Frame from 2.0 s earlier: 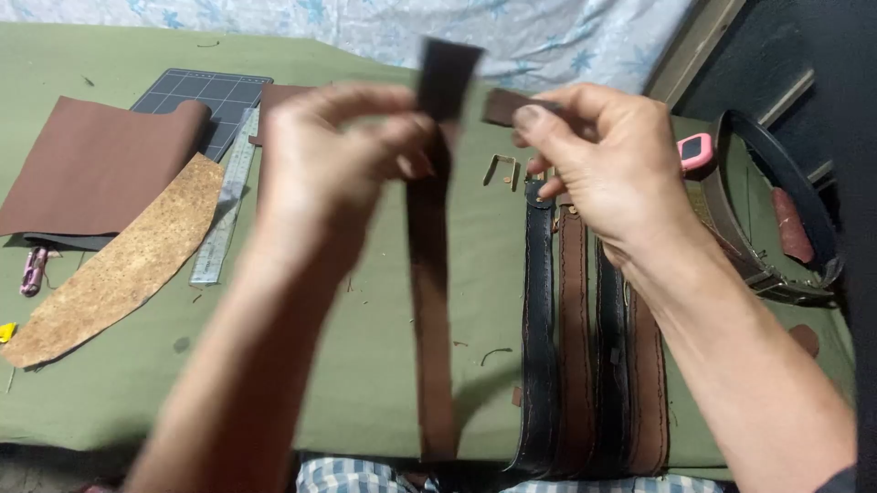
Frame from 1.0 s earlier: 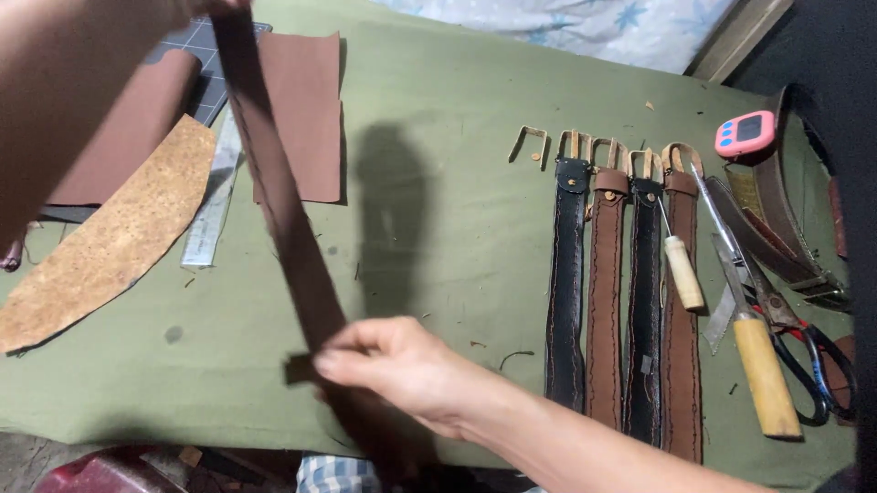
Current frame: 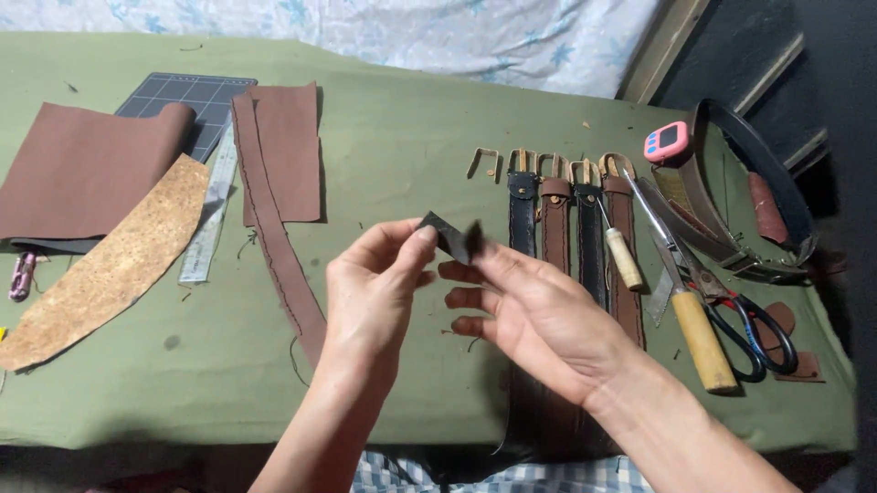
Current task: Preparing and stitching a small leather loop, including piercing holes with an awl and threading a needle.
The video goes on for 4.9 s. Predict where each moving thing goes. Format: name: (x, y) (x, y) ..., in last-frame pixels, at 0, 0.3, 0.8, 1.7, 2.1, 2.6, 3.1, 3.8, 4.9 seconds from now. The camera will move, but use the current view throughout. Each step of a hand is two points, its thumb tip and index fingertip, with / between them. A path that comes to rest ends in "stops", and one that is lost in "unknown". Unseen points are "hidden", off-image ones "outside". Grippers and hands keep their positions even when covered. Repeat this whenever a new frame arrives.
small leather loop strip: (451, 237) (443, 222) (420, 235) (422, 215) (428, 199) (438, 202) (438, 205) (439, 208) (431, 245)
left hand: (431, 232)/(435, 229) (411, 198)/(418, 196) (415, 219)/(419, 232) (386, 203)/(431, 225) (407, 210)/(408, 199) (429, 221)/(422, 216) (430, 227)/(429, 220) (433, 226)/(433, 226) (424, 221)/(427, 221)
right hand: (477, 250)/(441, 245) (473, 254)/(466, 239) (433, 246)/(418, 214) (443, 214)/(446, 208) (435, 223)/(434, 197) (445, 207)/(441, 210) (451, 200)/(448, 204) (452, 205)/(447, 208) (438, 222)/(440, 225)

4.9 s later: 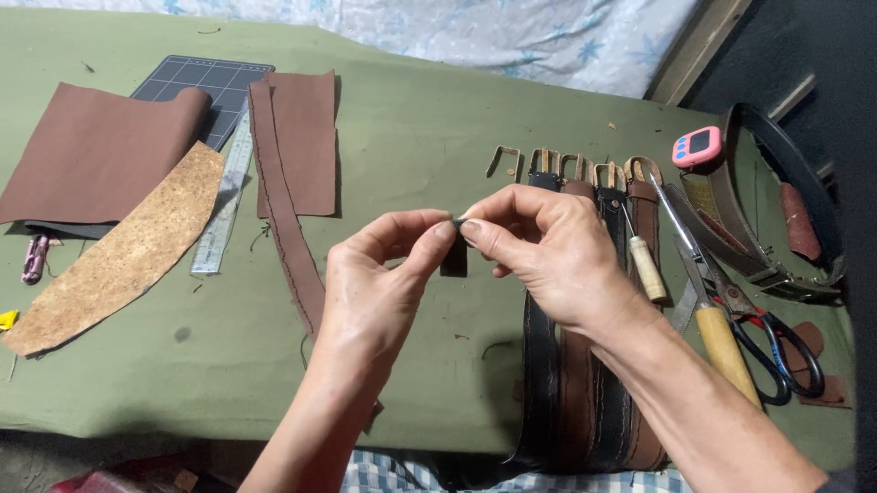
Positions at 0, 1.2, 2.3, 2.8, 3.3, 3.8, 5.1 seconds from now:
small leather loop strip: (455, 251) (472, 252) (431, 232) (429, 231) (430, 230) (440, 227) (441, 246)
awl with pale wooden handle: (645, 262) (649, 284) (538, 321) (533, 324) (530, 328) (529, 323) (535, 330)
left hand: (451, 226)/(452, 225) (463, 227)/(462, 234) (417, 201)/(420, 202) (419, 202)/(417, 198) (418, 201)/(417, 191) (423, 204)/(420, 203) (428, 213)/(434, 208)
right hand: (463, 227)/(465, 229) (622, 239)/(637, 240) (474, 241)/(433, 186) (471, 244)/(438, 187) (465, 244)/(432, 207) (468, 243)/(435, 196) (473, 257)/(437, 207)

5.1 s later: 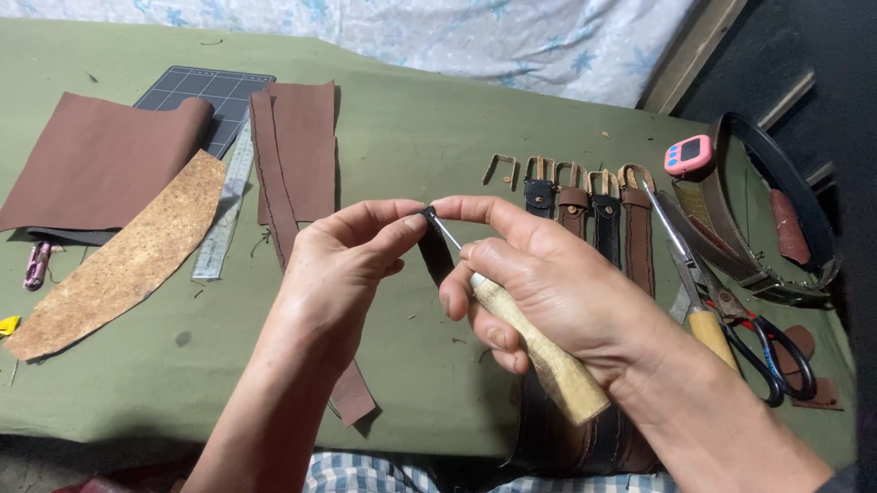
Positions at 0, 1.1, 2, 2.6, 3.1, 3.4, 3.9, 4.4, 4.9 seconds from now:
small leather loop strip: (434, 251) (433, 263) (434, 268) (427, 277) (438, 268) (443, 282) (449, 255) (449, 266) (444, 265)
awl with pale wooden handle: (523, 330) (528, 335) (526, 336) (573, 337) (598, 351) (543, 339) (527, 349) (560, 369) (529, 348)
left hand: (422, 219)/(427, 214) (412, 218)/(433, 217) (438, 230)/(441, 221) (439, 228)/(444, 233) (451, 234)/(466, 230) (452, 233)/(467, 224) (448, 211)/(445, 216) (443, 231)/(439, 234) (447, 232)/(453, 225)
right hand: (465, 260)/(431, 213) (468, 265)/(437, 218) (473, 269)/(441, 223) (476, 268)/(434, 232) (499, 260)/(541, 275) (484, 264)/(456, 231) (473, 253)/(455, 211) (473, 252)/(458, 225) (468, 252)/(459, 233)

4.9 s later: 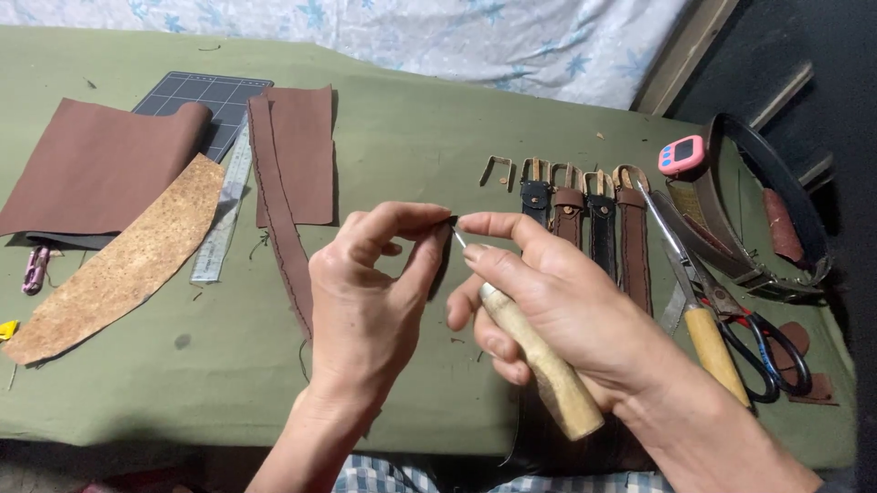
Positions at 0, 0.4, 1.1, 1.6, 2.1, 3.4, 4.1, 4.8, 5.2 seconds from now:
small leather loop strip: (443, 263) (430, 250) (433, 274) (435, 274) (449, 286) (464, 284) (439, 282) (414, 280) (428, 274)
awl with pale wooden handle: (528, 344) (481, 282) (499, 289) (493, 275) (499, 287) (520, 337) (489, 370) (492, 385) (490, 364)
left hand: (445, 231)/(452, 224) (422, 220)/(427, 215) (418, 225)/(432, 220) (423, 223)/(438, 220) (441, 234)/(455, 229) (458, 310)/(457, 291) (423, 275)/(447, 291) (411, 274)/(415, 272) (424, 267)/(420, 261)
right hand: (467, 250)/(457, 232) (452, 289)/(459, 323) (486, 254)/(463, 285) (491, 248)/(480, 267) (497, 259)/(484, 279) (491, 293)/(484, 266) (450, 320)/(443, 268) (448, 334)/(438, 304) (447, 306)/(433, 274)

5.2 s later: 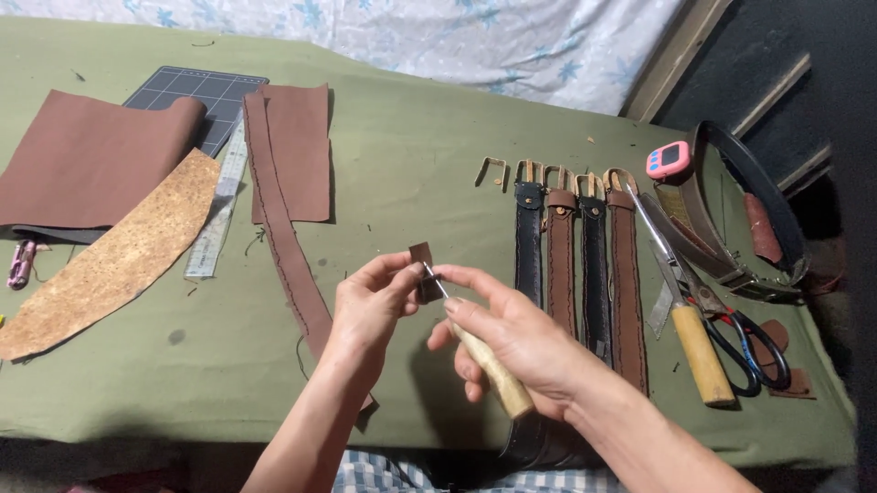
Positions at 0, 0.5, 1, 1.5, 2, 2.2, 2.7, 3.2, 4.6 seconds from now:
small leather loop strip: (425, 273) (440, 276) (439, 276) (437, 277) (437, 280) (436, 280) (436, 280) (439, 281) (448, 289)
awl with pale wooden handle: (486, 362) (494, 350) (497, 349) (496, 350) (494, 347) (494, 346) (494, 346) (497, 348) (505, 360)
left hand: (421, 266)/(416, 260) (433, 261)/(442, 260) (432, 261)/(442, 255) (431, 258)/(438, 254) (431, 263)/(439, 261) (430, 263)/(436, 261) (431, 263)/(439, 261) (432, 263)/(438, 261) (446, 268)/(454, 271)
right hand: (445, 304)/(430, 273) (458, 293)/(443, 253) (463, 293)/(445, 251) (462, 295)/(443, 251) (460, 290)/(442, 257) (461, 289)/(441, 256) (462, 289)/(444, 255) (462, 295)/(444, 257) (468, 299)/(455, 266)

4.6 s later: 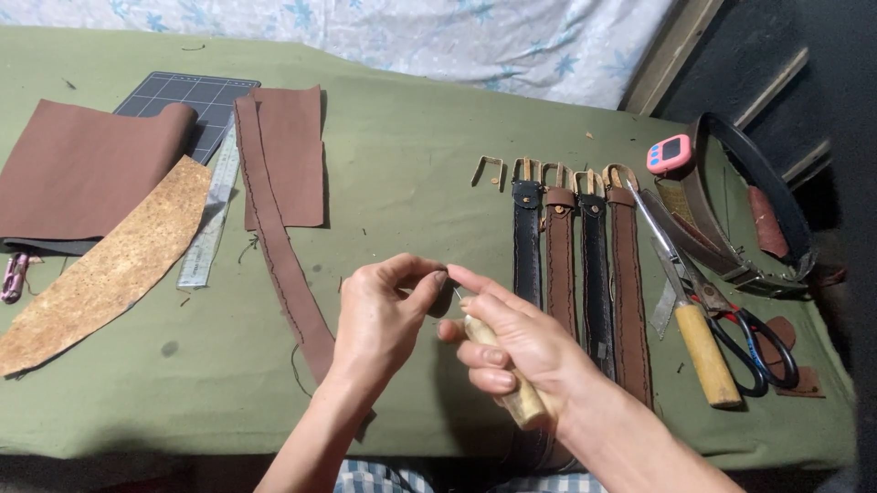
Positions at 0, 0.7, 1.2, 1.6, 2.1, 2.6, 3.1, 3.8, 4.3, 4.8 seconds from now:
small leather loop strip: (443, 296) (447, 276) (442, 267) (441, 298) (444, 294) (443, 292) (454, 286) (456, 304) (455, 293) (456, 295)
awl with pale wooden handle: (503, 367) (555, 374) (572, 382) (526, 379) (502, 367) (505, 357) (520, 373) (525, 366) (508, 379) (511, 386)
left hand: (440, 274)/(448, 276) (436, 255)/(458, 261) (430, 244)/(438, 250) (435, 279)/(444, 277) (436, 276)/(441, 277) (428, 270)/(443, 271) (440, 271)/(444, 278) (447, 276)/(461, 284) (442, 266)/(430, 282) (441, 261)/(430, 281)
right hand: (463, 305)/(450, 271) (486, 280)/(511, 302) (481, 275)/(517, 297) (460, 298)/(452, 288) (462, 306)/(447, 272) (465, 298)/(452, 271) (463, 304)/(459, 259) (474, 310)/(453, 282) (467, 310)/(451, 271) (478, 319)/(448, 274)

